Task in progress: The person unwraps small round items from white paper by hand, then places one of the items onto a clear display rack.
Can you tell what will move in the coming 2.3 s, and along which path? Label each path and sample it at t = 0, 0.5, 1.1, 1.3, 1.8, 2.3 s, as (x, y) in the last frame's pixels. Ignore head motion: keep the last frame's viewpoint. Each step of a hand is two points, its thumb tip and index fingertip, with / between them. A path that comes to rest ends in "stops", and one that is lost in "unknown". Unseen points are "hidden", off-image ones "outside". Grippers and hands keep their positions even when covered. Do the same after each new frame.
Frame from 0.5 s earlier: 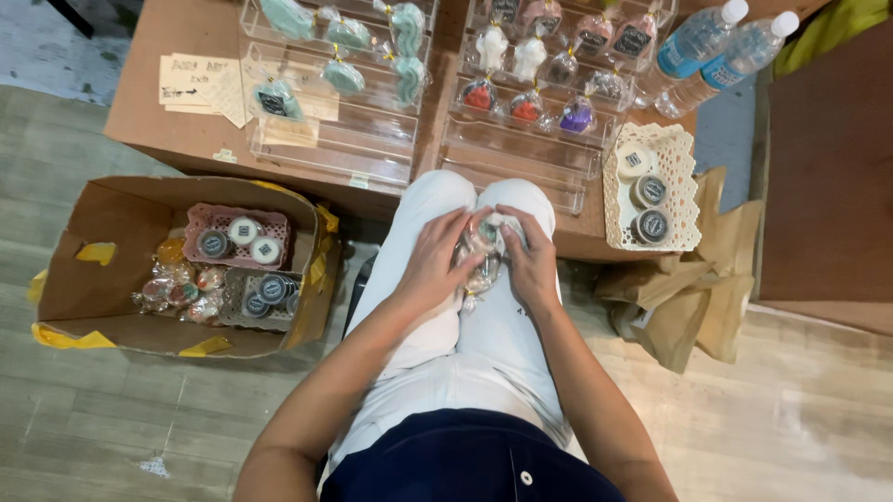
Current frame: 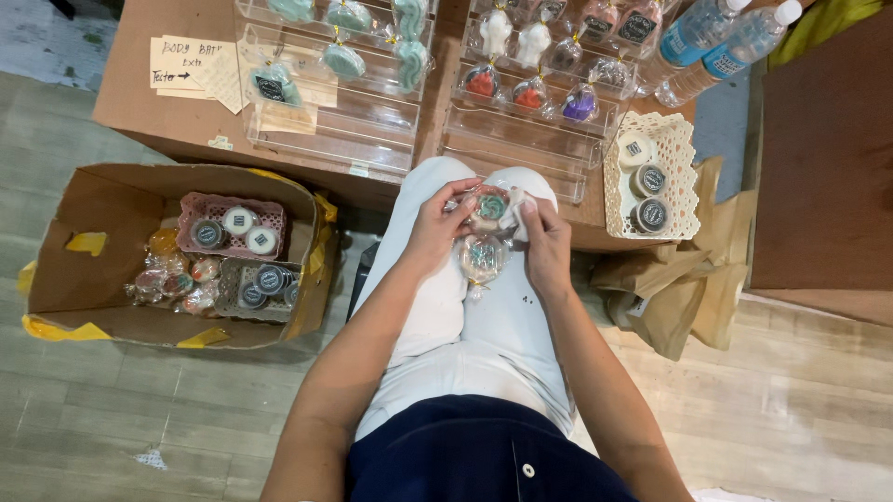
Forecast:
round green soap in clear wrap: (490, 208) (469, 217) (469, 217) (469, 217) (499, 223) (471, 222)
crumpled white paper: (515, 209) (482, 205) (482, 211) (482, 209) (519, 206) (487, 214)
left hand: (479, 207)/(481, 185) (503, 234)/(493, 187) (500, 236)/(466, 160) (501, 237)/(467, 162) (497, 243)/(478, 173) (497, 240)/(481, 172)
right hand: (530, 207)/(515, 206) (492, 221)/(492, 213) (491, 216)/(474, 206) (490, 221)/(478, 212) (533, 216)/(526, 206) (500, 219)/(488, 208)

